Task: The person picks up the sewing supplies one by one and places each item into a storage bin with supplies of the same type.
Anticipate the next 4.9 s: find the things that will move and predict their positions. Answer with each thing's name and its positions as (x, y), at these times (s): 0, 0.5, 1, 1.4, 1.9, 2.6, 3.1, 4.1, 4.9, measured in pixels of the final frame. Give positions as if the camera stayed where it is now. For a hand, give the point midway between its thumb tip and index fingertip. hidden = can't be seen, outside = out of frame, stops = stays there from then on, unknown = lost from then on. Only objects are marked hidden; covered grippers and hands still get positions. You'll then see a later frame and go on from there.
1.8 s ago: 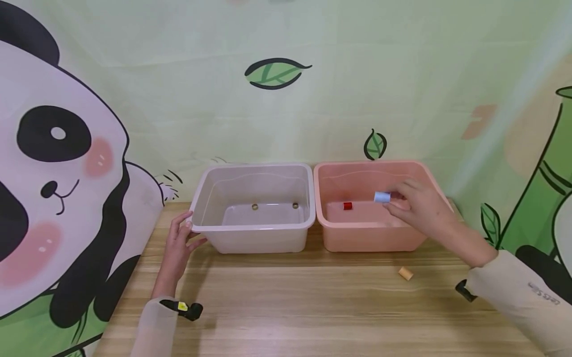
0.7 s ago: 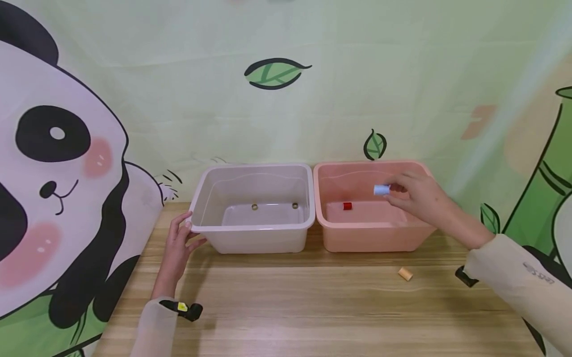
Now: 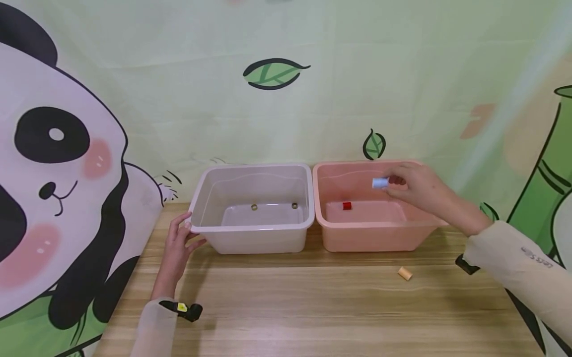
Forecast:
light blue thread spool: (381, 183) (380, 182) (379, 178) (378, 176) (378, 171) (379, 167) (377, 168) (372, 174) (368, 173)
right hand: (371, 185) (372, 185) (368, 181) (369, 178) (370, 173) (369, 170) (367, 171) (364, 176) (359, 175)

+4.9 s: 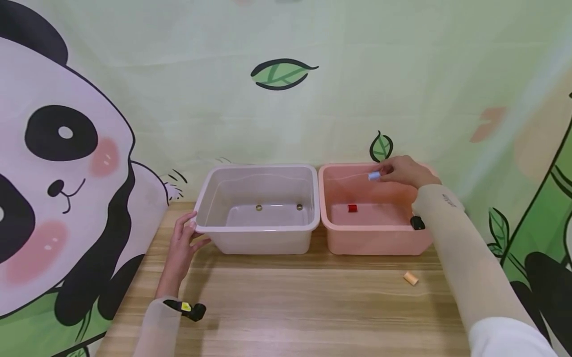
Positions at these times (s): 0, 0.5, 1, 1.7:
light blue thread spool: (374, 176) (372, 174) (360, 212) (360, 212)

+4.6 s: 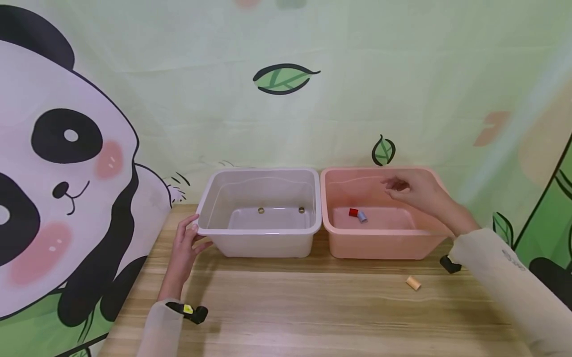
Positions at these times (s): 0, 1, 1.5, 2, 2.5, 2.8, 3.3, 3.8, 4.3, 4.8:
right hand: (372, 186) (377, 203) (376, 214) (381, 226) (393, 240) (399, 253) (402, 265) (405, 271) (406, 278) (400, 273)

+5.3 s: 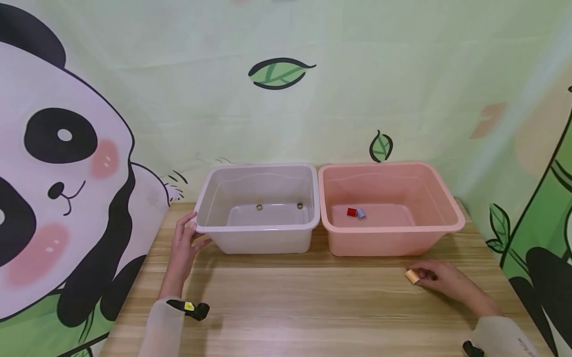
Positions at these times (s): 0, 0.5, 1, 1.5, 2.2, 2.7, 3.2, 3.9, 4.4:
orange thread spool: (412, 276) (413, 274) (412, 274) (411, 272) (406, 272) (405, 269) (406, 266) (402, 264) (397, 262)
right hand: (399, 268) (398, 268) (398, 268) (397, 267) (392, 266) (393, 264) (394, 260) (389, 259) (385, 257)

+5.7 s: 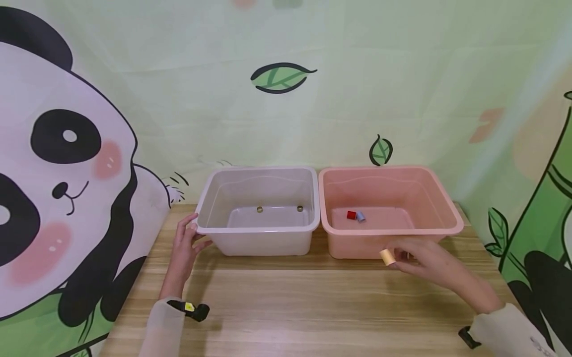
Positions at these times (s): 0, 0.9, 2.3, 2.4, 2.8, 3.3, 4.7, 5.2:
orange thread spool: (388, 257) (390, 248) (396, 229) (398, 227) (397, 224) (399, 223) (399, 202) (403, 196)
right hand: (377, 252) (379, 243) (385, 226) (385, 225) (386, 222) (387, 222) (386, 203) (392, 198)

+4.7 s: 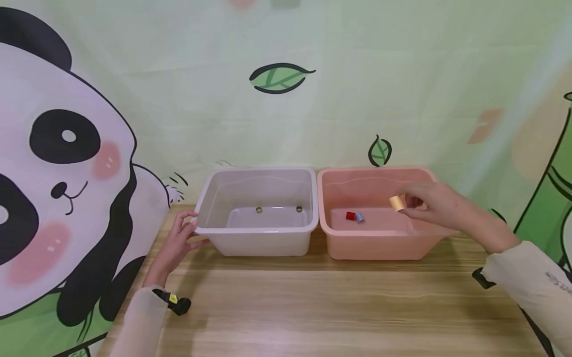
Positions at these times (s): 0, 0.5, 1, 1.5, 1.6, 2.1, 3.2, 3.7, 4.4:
orange thread spool: (398, 203) (402, 197) (397, 192) (395, 187) (396, 186) (390, 178) (387, 169) hidden hidden
right hand: (385, 204) (390, 199) (386, 195) (383, 189) (383, 188) (379, 180) (374, 175) (380, 181) (379, 182)

